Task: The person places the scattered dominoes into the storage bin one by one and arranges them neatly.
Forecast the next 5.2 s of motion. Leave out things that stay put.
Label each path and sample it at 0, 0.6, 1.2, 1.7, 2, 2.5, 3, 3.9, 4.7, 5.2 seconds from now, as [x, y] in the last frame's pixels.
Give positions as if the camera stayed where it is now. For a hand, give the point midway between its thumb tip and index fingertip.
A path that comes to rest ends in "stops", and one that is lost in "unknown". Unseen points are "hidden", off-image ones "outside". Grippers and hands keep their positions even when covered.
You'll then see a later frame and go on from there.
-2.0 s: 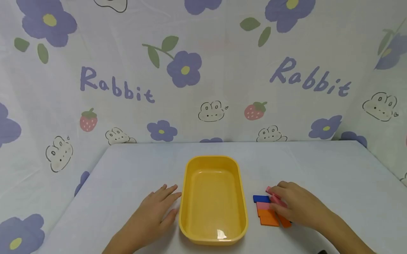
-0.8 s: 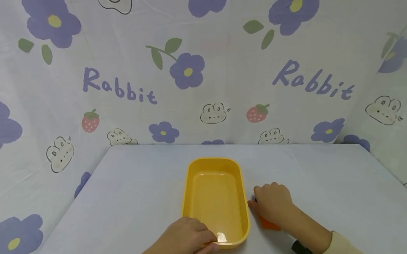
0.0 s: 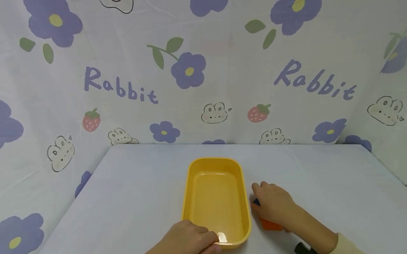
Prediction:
blue domino: [256, 202] [257, 191] [239, 178] [226, 178] [219, 179] [210, 179] [208, 182] [202, 186] [202, 185] [199, 184]
right hand: [253, 196] [250, 186] [235, 176] [223, 176] [218, 177] [212, 177] [211, 178] [207, 183] [211, 189] [209, 189]

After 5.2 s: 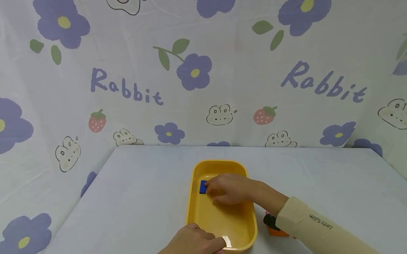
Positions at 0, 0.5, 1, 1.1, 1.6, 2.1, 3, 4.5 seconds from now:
blue domino: [306, 227] [306, 227] [306, 227] [306, 227] [306, 227] [308, 224] [313, 226] [297, 212]
right hand: [213, 191] [217, 180] [240, 182] [244, 183] [276, 199] [293, 214] [298, 219] [287, 208]

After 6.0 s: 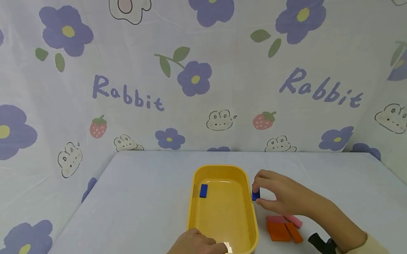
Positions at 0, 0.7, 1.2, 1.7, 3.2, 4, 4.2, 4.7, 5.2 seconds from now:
blue domino: [256, 193] [239, 193] [232, 196] [225, 198] [214, 193] [209, 191] stops
right hand: [254, 193] [239, 191] [233, 194] [226, 195] [215, 191] [212, 189] [211, 189] [216, 188] [231, 190]

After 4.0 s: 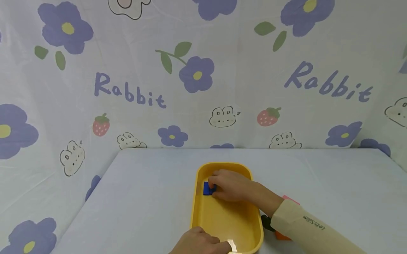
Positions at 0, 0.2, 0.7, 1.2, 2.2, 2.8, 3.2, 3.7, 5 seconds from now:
right hand: [215, 187] [215, 187] [219, 186] [234, 188] [266, 198] [271, 207] [271, 208] [271, 210] [274, 214]

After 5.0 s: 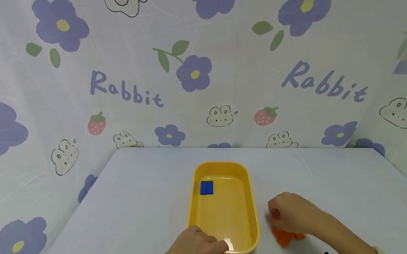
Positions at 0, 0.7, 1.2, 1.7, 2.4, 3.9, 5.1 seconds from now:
pink domino: [275, 214] [272, 209] [269, 204] [264, 194] [253, 187] [231, 186] [221, 187]
right hand: [271, 213] [266, 208] [262, 204] [258, 193] [248, 187] [230, 183] [221, 187]

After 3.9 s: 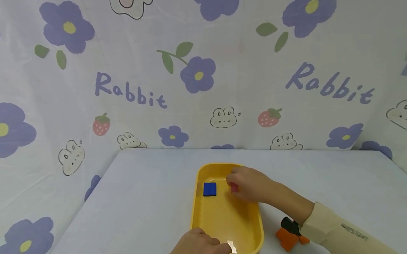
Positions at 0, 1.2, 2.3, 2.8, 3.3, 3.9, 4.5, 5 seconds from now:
pink domino: [235, 188] [225, 189] [220, 188] stops
right hand: [233, 185] [224, 188] [218, 187] [217, 187] [217, 186] [227, 184] [245, 188] [258, 191]

